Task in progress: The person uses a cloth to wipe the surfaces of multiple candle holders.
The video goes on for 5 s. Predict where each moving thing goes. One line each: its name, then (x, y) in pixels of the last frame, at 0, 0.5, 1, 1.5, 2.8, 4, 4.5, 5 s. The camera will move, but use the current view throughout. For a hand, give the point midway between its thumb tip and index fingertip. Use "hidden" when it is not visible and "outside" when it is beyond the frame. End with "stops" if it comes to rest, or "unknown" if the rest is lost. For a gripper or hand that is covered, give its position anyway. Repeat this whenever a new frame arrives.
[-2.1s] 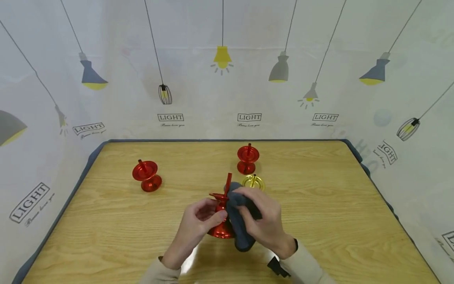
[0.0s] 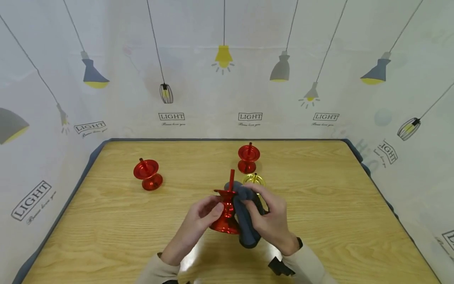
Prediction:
red metal candle holder: (228, 207) (224, 209) (227, 208) (226, 210) (219, 202) (222, 208) (221, 204) (220, 210)
dark blue-gray cloth: (245, 215) (243, 218) (244, 215) (245, 219) (238, 238) (243, 239) (242, 233) (243, 239)
left hand: (229, 201) (229, 203) (230, 204) (228, 206) (220, 200) stops
right hand: (242, 189) (240, 190) (239, 192) (240, 191) (233, 208) (239, 207) (237, 203) (238, 207)

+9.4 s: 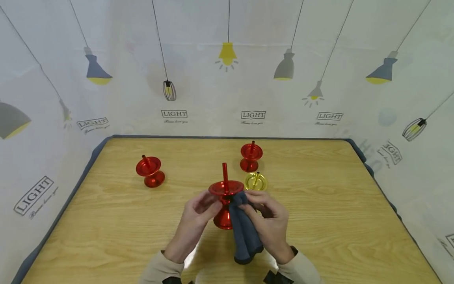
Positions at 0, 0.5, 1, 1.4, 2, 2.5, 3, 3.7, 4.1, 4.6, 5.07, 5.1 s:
dark blue-gray cloth: (245, 229) (251, 235) (249, 234) (251, 235) (250, 237) (251, 231) (253, 231) (249, 232) (253, 236) stops
left hand: (225, 193) (233, 196) (234, 195) (231, 196) (232, 198) (234, 198) (232, 201) (232, 197) (231, 198) (231, 199) stops

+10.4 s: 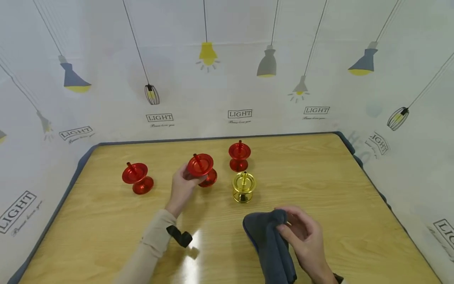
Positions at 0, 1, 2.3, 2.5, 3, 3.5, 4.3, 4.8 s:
red metal candle holder: (203, 170) (211, 160) stops
red metal candle holder: (138, 178) (138, 178) (216, 209) (224, 213) (229, 228) (226, 235) (228, 235) (235, 218)
dark blue-gray cloth: (270, 244) (270, 244) (247, 229) (252, 236) (248, 246) (248, 249) (250, 248) (250, 236)
left hand: (205, 168) (189, 161) (221, 199) (230, 205) (236, 219) (232, 213) (233, 231) (237, 217)
right hand: (274, 212) (270, 224) (264, 195) (262, 200) (253, 211) (250, 214) (252, 217) (258, 205)

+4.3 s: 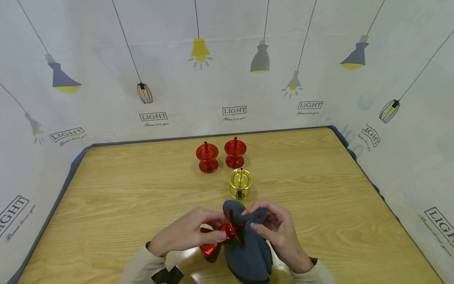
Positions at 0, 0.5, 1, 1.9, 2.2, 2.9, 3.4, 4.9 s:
red metal candle holder: (226, 232) (232, 215) (224, 232) (220, 221) (222, 210) (224, 224) (226, 211) (225, 218)
dark blue-gray cloth: (248, 244) (248, 232) (248, 244) (243, 234) (243, 227) (246, 236) (244, 225) (247, 230)
left hand: (231, 228) (234, 214) (228, 224) (226, 216) (229, 208) (231, 218) (229, 207) (230, 215)
right hand: (249, 213) (255, 201) (248, 211) (242, 203) (245, 198) (247, 206) (249, 196) (247, 199)

